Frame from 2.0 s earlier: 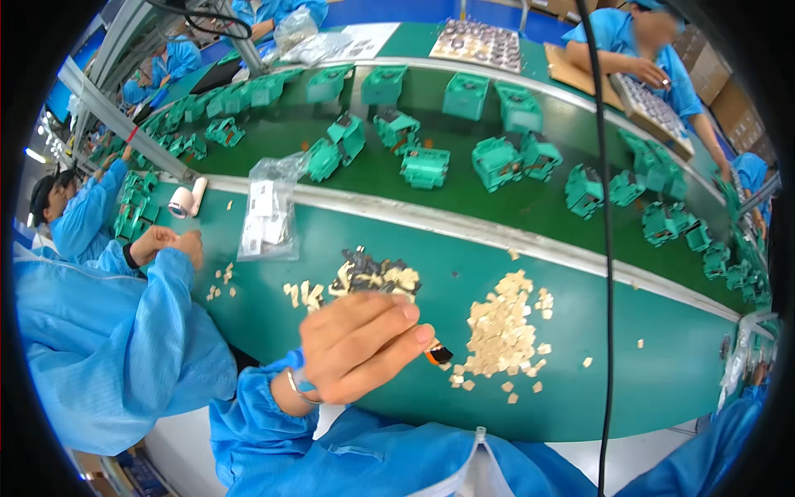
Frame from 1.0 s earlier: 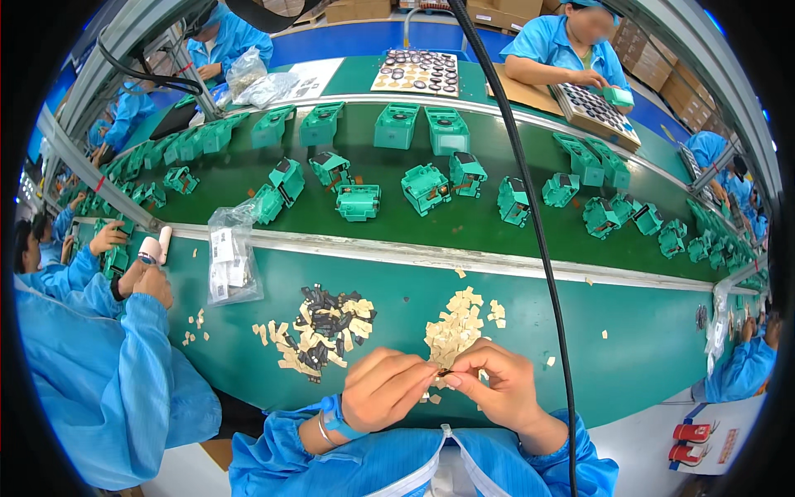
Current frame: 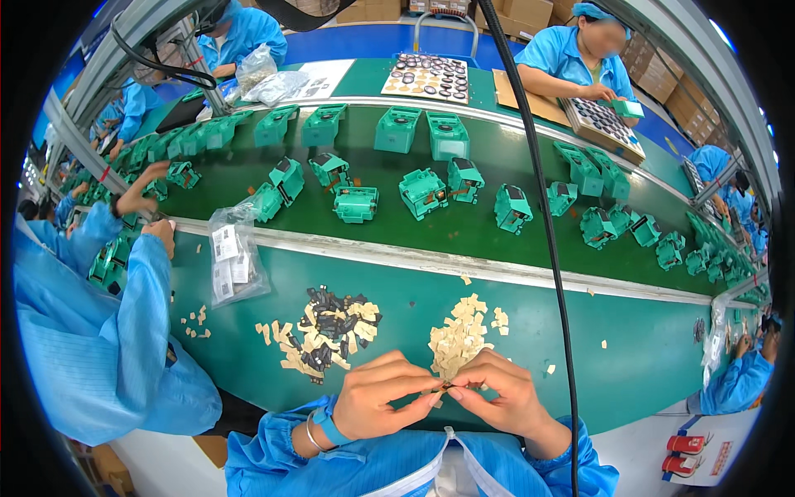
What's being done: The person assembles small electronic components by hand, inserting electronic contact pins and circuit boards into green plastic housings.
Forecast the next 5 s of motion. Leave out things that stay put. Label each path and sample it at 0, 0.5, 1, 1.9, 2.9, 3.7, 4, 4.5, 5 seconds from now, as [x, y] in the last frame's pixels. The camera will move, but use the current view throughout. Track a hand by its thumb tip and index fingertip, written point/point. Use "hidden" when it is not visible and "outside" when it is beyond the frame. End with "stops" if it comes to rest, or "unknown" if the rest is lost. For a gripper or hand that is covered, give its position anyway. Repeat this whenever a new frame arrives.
black flex circuit strip: [445, 386] [454, 384] [460, 384] [490, 370] [522, 352] [487, 246] [505, 290] [532, 366] [530, 364]
green plastic housing: [513, 209] [513, 209] [513, 209] [513, 209] [513, 209] [507, 334] [482, 341] [480, 341] [488, 342]
left hand: [433, 392]/[440, 382] [437, 389]/[444, 377] [441, 384]/[446, 378] [473, 374]/[472, 370] [475, 363]/[479, 361] [485, 354]/[460, 290] [480, 362]/[463, 322] [489, 368]/[444, 314] [497, 367]/[449, 317]
right hand: [452, 393]/[455, 383] [459, 390]/[457, 379] [467, 391]/[466, 383] [548, 374]/[509, 343] [527, 350]/[529, 343] [510, 336]/[496, 250] [553, 326]/[565, 301] [522, 376]/[536, 358] [522, 373]/[534, 355]

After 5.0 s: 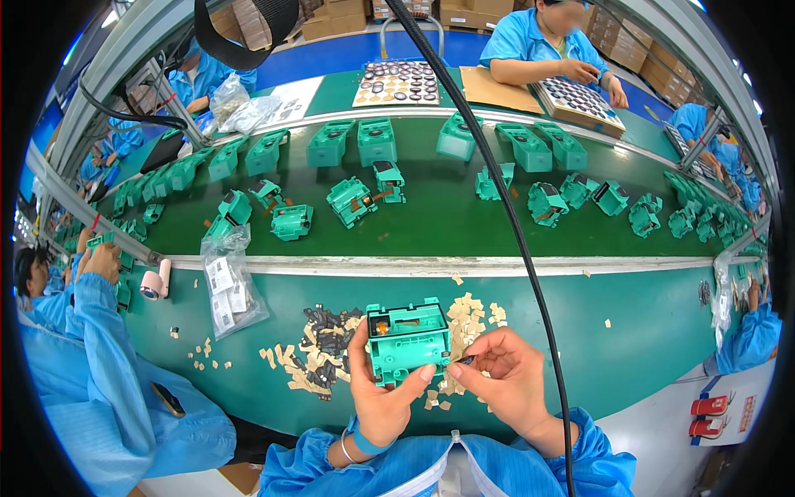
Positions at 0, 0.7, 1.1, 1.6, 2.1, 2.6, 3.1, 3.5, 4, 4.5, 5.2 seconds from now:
black flex circuit strip: [463, 362] [478, 365] [479, 360] [468, 369] [463, 374] [466, 377] [473, 376] [482, 376] [495, 362] hidden hidden
green plastic housing: [407, 340] [417, 340] [426, 340] [424, 340] [433, 341] [455, 341] [464, 341] [474, 341] [481, 338] [472, 220] [478, 219]
left hand: [427, 366]/[374, 318] [438, 364]/[379, 318] [445, 364]/[386, 318] [450, 373]/[397, 316] [442, 375]/[423, 330] [442, 379]/[445, 339] [447, 377]/[451, 339] [455, 378]/[458, 338] [478, 372]/[459, 327] [395, 320]/[390, 306] [398, 338]/[398, 327]
right hand: [453, 371]/[467, 351] [467, 373]/[483, 354] [469, 366]/[486, 349] [478, 374]/[488, 340] [475, 374]/[484, 362] [479, 373]/[490, 362] [485, 372]/[496, 362] [495, 371]/[505, 361] [505, 350]/[503, 330] [483, 216]/[485, 222] [435, 350]/[427, 324]

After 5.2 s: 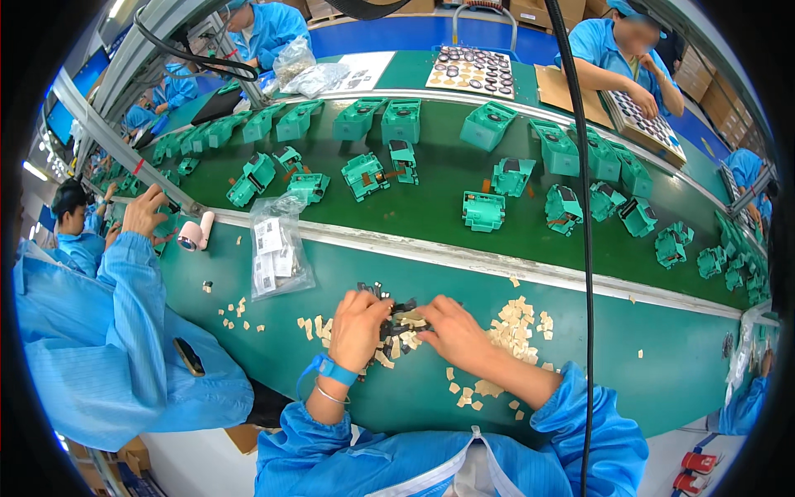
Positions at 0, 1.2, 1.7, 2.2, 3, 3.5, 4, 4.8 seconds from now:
pile of beige backing paper scraps: [512, 342] [549, 355] [555, 347] [572, 355] stops
black flex circuit strip: hidden hidden hidden [415, 323] [500, 377] [517, 386] [535, 391] [552, 387]
left hand: [386, 316]/[387, 306] [548, 403]/[548, 323] [408, 341]/[405, 334] [408, 336]/[406, 325] [481, 385]/[504, 364] [493, 391]/[506, 376] [521, 397]/[530, 385] [541, 390]/[548, 384]
right hand: [419, 336]/[417, 308] [536, 431]/[570, 379] [551, 362]/[555, 354] [461, 372]/[460, 353] [509, 387]/[510, 380] [521, 397]/[515, 393] [537, 390]/[543, 382] [554, 394]/[563, 387]

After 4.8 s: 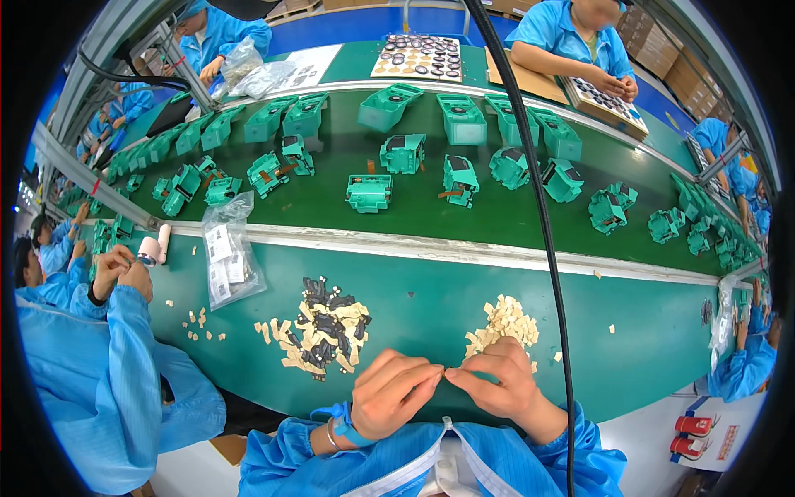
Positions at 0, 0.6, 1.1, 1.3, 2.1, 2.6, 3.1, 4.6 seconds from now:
black flex circuit strip: [443, 370] [454, 371] [504, 177] [485, 134] [490, 222] [478, 254] [512, 362] [514, 356]
green plastic housing: [461, 180] [461, 180] [461, 180] [461, 180] [459, 349] [474, 355] [446, 333] [462, 337]
left hand: [433, 373]/[437, 367] [444, 369]/[449, 375] [438, 364]/[439, 357] [440, 360]/[443, 347] [457, 367]/[439, 316] [467, 365]/[453, 314] [464, 363]/[416, 308] [483, 364]/[416, 319]
right hand: [452, 378]/[454, 370] [473, 379]/[463, 370] [475, 227]/[513, 179] [450, 185]/[492, 139] [480, 316]/[495, 228] [480, 309]/[484, 254] [507, 370]/[515, 359] [502, 367]/[514, 354]

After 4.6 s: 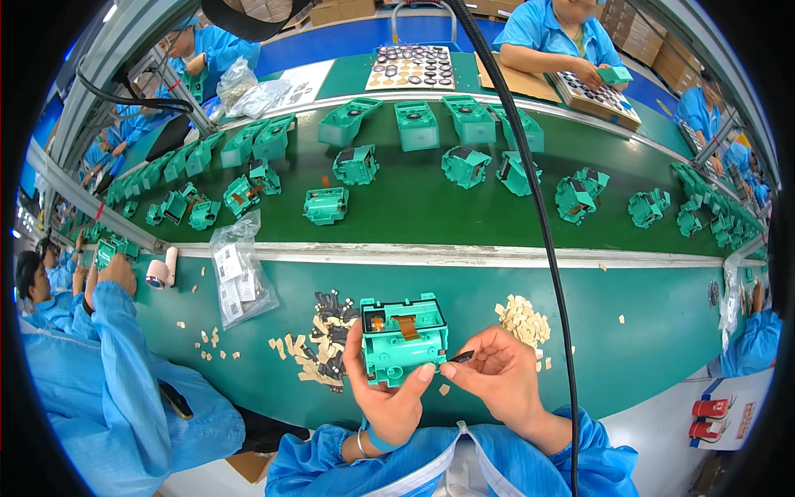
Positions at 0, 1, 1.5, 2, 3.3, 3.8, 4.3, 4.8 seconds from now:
black flex circuit strip: [460, 358] [437, 373] [446, 372] [456, 366] hidden hidden hidden hidden
green plastic housing: [404, 339] [426, 335] [434, 334] [441, 333] [457, 205] stops
black flex circuit strip: hidden hidden hidden hidden hidden [387, 327] [470, 356] [514, 369]
left hand: [427, 366]/[360, 323] [413, 372]/[417, 339] unknown
right hand: [447, 369]/[460, 356] [453, 368]/[463, 360] [461, 368]/[473, 361] [488, 353]/[498, 313] [420, 339]/[416, 319] [415, 345]/[411, 334] [472, 367]/[468, 367] [521, 371]/[522, 362]

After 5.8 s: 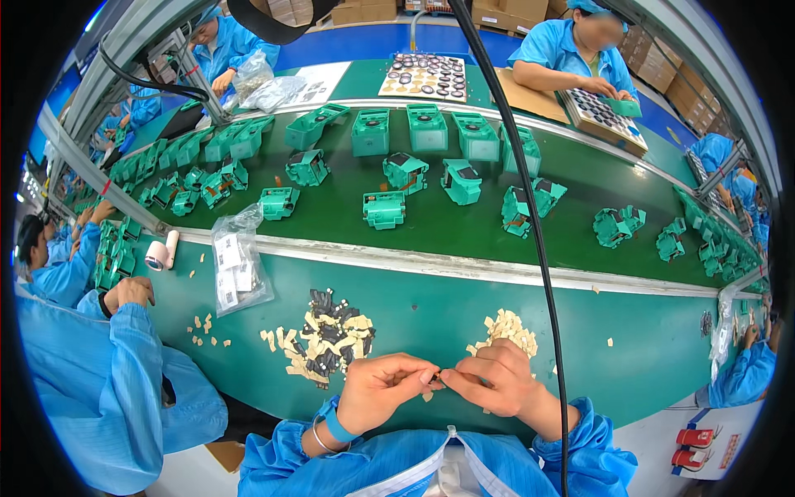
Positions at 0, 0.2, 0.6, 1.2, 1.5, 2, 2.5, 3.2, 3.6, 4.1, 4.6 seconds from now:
black flex circuit strip: [437, 375] [441, 374] [445, 366] [452, 369] [446, 335] [435, 274] [500, 375] [500, 371] [505, 372] [497, 375] [485, 386]
green plastic housing: [518, 212] [518, 212] [518, 212] [518, 212] [518, 212] [471, 355] [455, 345] [463, 346] [470, 346] [476, 350] [482, 352]
left hand: [429, 375]/[436, 367] [430, 373]/[438, 366] [434, 367]/[441, 361] [441, 363]/[448, 362] [439, 363]/[445, 350] [471, 370]/[440, 290] [459, 372]/[439, 332] [467, 372]/[438, 328] [475, 373]/[442, 329] [478, 385]/[466, 339] [466, 388]/[471, 347]
right hand: [457, 379]/[450, 372] [458, 378]/[450, 370] [461, 371]/[456, 363] [470, 372]/[465, 367] [520, 235]/[552, 200] [475, 366]/[452, 276] [497, 379]/[509, 373] [491, 377]/[504, 369] [494, 378]/[507, 372] [491, 386]/[495, 371] [498, 385]/[503, 377]

